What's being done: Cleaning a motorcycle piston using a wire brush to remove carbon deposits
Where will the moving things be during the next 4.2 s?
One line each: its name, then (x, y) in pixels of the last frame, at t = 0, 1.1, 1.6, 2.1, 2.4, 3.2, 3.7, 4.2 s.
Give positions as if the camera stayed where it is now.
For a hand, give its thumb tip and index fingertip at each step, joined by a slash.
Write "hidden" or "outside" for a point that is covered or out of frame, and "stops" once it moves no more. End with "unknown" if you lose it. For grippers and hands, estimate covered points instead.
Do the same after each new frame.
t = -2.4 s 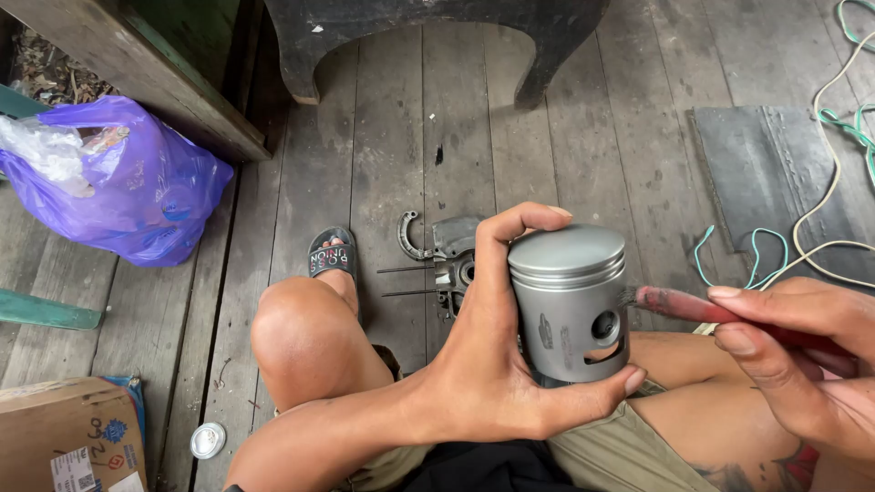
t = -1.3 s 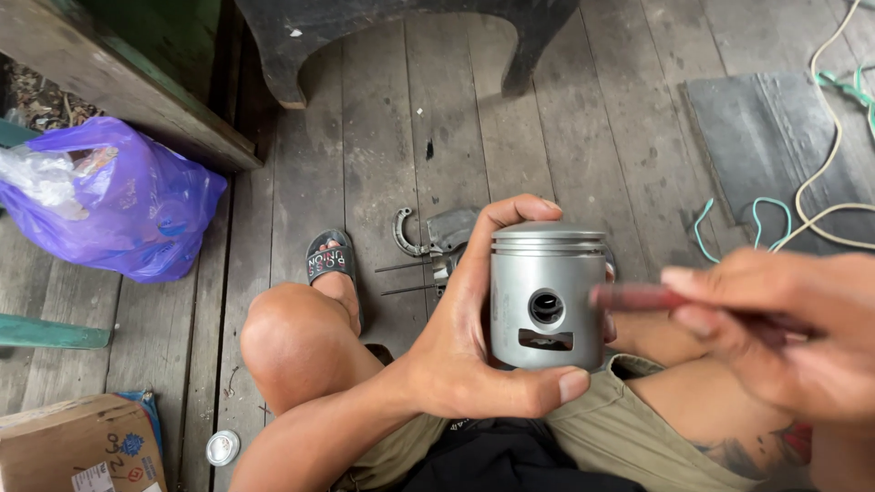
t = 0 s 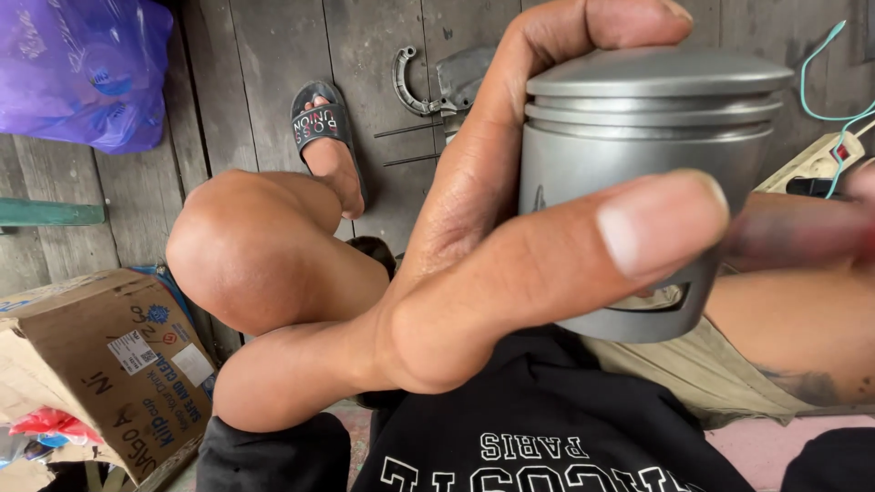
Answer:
silver motorcycle piston: (643, 171) (541, 199) (556, 200) (628, 218) (612, 192) (645, 217) (634, 201) (639, 190)
red-handled wire brush: hidden (779, 245) (778, 245) (775, 248) (823, 207) (806, 253) (777, 261) outside
left hand: (627, 276)/(563, 57) (339, 261)/(326, 196) (632, 277)/(556, 92) (761, 340)/(670, 74) (752, 282)/(648, 33) (776, 333)/(697, 31) (753, 346)/(709, 64) (751, 329)/(703, 64)

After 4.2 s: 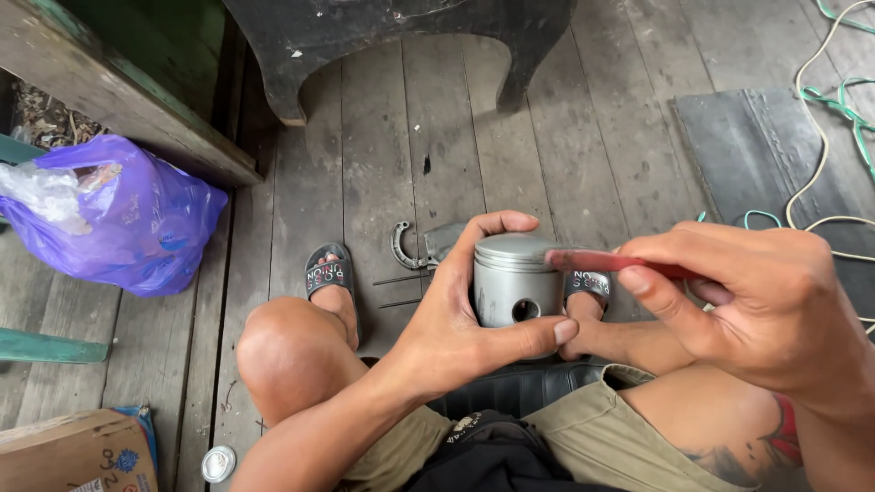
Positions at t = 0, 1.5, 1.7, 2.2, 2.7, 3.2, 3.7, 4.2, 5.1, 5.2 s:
silver motorcycle piston: (518, 280) (515, 279) (518, 278) (514, 291) (535, 290) (512, 297) (549, 308) (543, 319) (549, 315) (553, 322)
red-handled wire brush: (636, 265) (600, 299) (579, 308) (629, 311) (584, 337) (636, 304) (596, 343) (621, 349) (619, 346) (622, 317)
left hand: (566, 331)/(536, 235) (556, 317)/(505, 204) (554, 317)/(489, 204) (565, 340)/(532, 212) (585, 331)/(520, 217) (565, 344)/(546, 225) (589, 362)/(561, 245) (595, 375)/(574, 279) (579, 357)/(570, 272) (587, 363)/(578, 277)
right hand: (614, 293)/(597, 272) (603, 316)/(597, 296) (583, 324)/(576, 314) (621, 325)/(616, 310) (584, 347)/(584, 333) (627, 328)/(626, 304) (604, 356)/(603, 331) (628, 368)/(594, 345) (625, 359)/(596, 334) (629, 330)/(605, 310)

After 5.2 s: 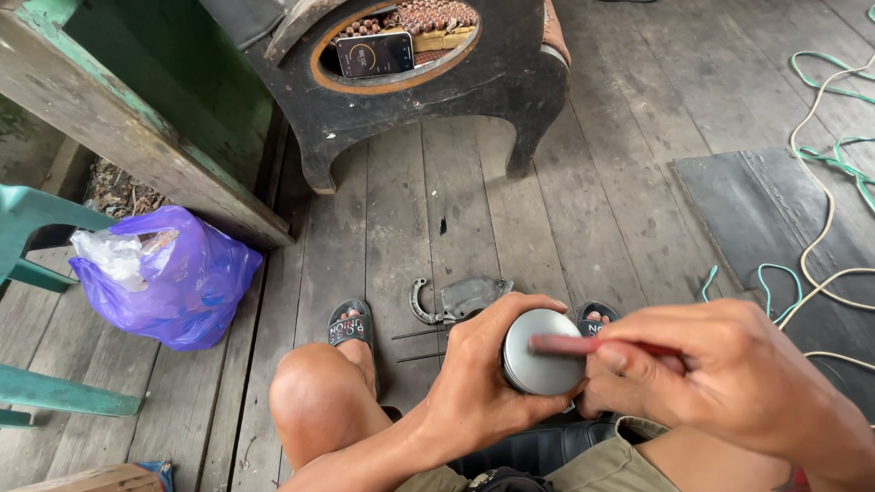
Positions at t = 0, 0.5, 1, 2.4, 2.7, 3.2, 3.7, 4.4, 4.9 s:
silver motorcycle piston: (543, 351) (541, 353) (537, 347) (529, 345) (530, 351) (533, 350) (524, 346) (517, 340) (531, 344)
red-handled wire brush: (606, 348) (606, 367) (612, 380) (606, 374) (611, 343) (589, 366) (614, 339) (606, 337) (589, 380)
left hand: (575, 389)/(560, 312) (576, 398)/(557, 313) (573, 380)/(549, 307) (564, 377)/(539, 303) (570, 381)/(540, 305) (577, 379)/(543, 308) (557, 385)/(538, 308) (553, 374)/(531, 302) (571, 372)/(538, 309)
right hand: (611, 359)/(592, 343) (612, 376)/(584, 358) (613, 390)/(593, 375) (607, 383)/(569, 360) (611, 358)/(595, 342) (593, 378)/(572, 354) (609, 354)/(585, 334) (601, 359)/(575, 335) (592, 384)/(584, 364)

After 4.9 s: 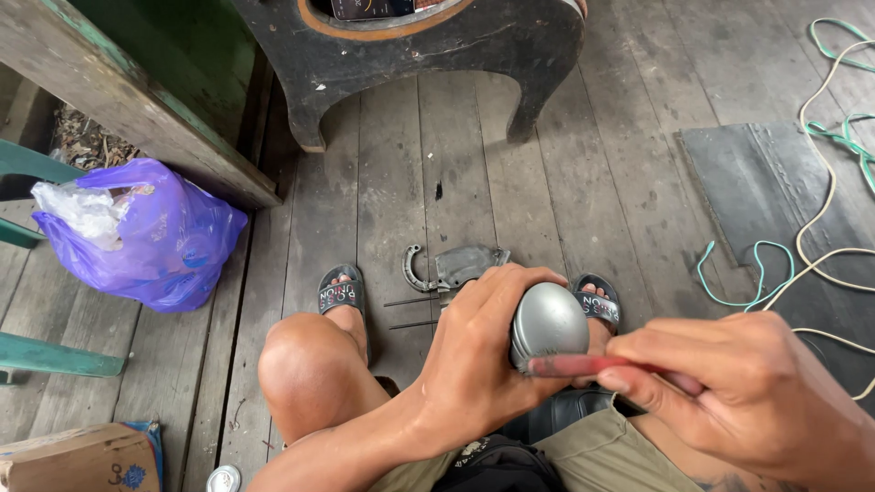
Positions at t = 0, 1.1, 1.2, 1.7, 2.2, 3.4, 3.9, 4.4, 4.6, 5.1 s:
silver motorcycle piston: (550, 328) (543, 331) (542, 336) (523, 335) (521, 316) (535, 322) stops
red-handled wire brush: (610, 366) (632, 307) (632, 300) (637, 319) (624, 353) (617, 324) (628, 333) (609, 368) (624, 347) (615, 358)
left hand: (591, 358)/(559, 290) (586, 355)/(556, 285) (588, 350)/(556, 287) (574, 351)/(536, 281) (563, 337)/(532, 271) (568, 343)/(548, 277) (570, 346)/(552, 279) (580, 360)/(549, 282) (577, 351)/(554, 281) (575, 352)/(551, 282)
right hand: (614, 371)/(604, 349) (632, 320)/(627, 310) (636, 316)/(626, 306) (642, 333)/(632, 323) (620, 368)/(591, 337) (615, 340)/(613, 319) (620, 343)/(608, 334) (604, 379)/(600, 369) (618, 361)/(615, 358) (612, 373)/(605, 351)

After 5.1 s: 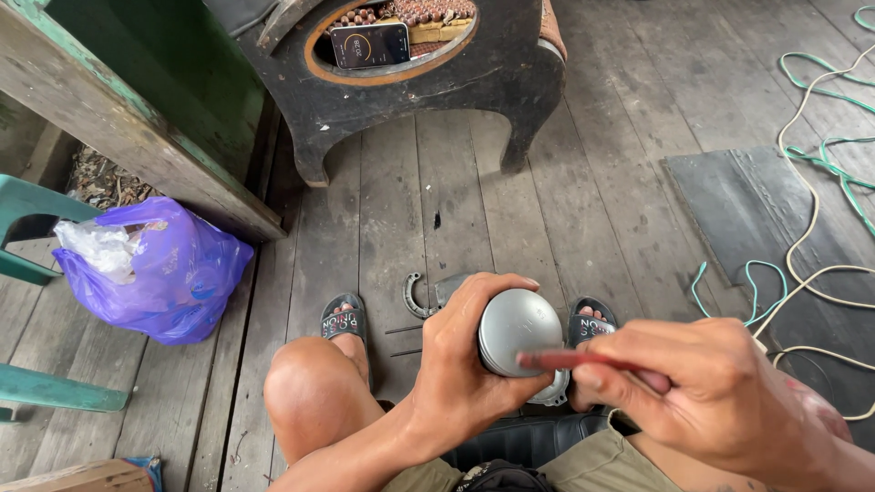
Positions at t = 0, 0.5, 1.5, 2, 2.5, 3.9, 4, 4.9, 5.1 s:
red-handled wire brush: (592, 361) (597, 371) (603, 364) (611, 320) (604, 358) (610, 338) (608, 364) (631, 315) (606, 329)
right hand: (590, 375)/(584, 355) (595, 378)/(585, 356) (598, 371)/(588, 355) (601, 343)/(587, 324) (598, 368)/(582, 348) (603, 351)/(595, 337) (602, 373)/(583, 345) (650, 345)/(623, 308) (629, 352)/(599, 319)

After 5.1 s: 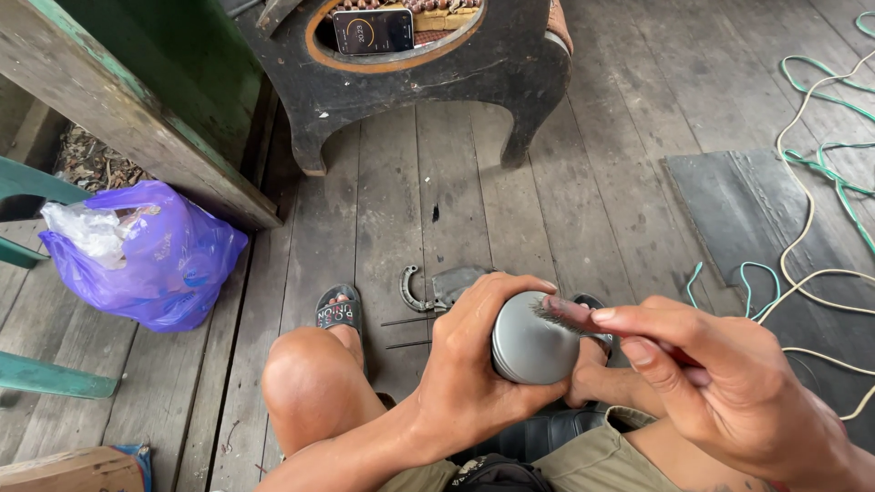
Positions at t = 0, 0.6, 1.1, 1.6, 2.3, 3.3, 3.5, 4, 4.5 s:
silver motorcycle piston: (535, 338) (531, 337) (506, 324) (493, 305) (525, 309) (521, 299) (514, 295) (494, 338) (543, 369)
red-handled wire brush: (615, 328) (608, 330) (616, 330) (625, 331) (608, 332) (587, 314) (602, 316) (630, 318) (613, 291)
left hand: (571, 363)/(548, 294) (569, 361)/(542, 292) (554, 336)/(519, 278) (554, 341)/(532, 282) (569, 353)/(524, 266) (553, 321)/(511, 261) (558, 316)/(531, 286) (485, 328)/(552, 323) (577, 425)/(500, 230)
right hand: (638, 352)/(609, 318) (635, 348)/(600, 323) (639, 351)/(601, 311) (651, 357)/(619, 325) (630, 347)/(600, 330) (608, 320)/(570, 307) (625, 330)/(585, 312) (644, 331)/(628, 321) (624, 315)/(594, 286)

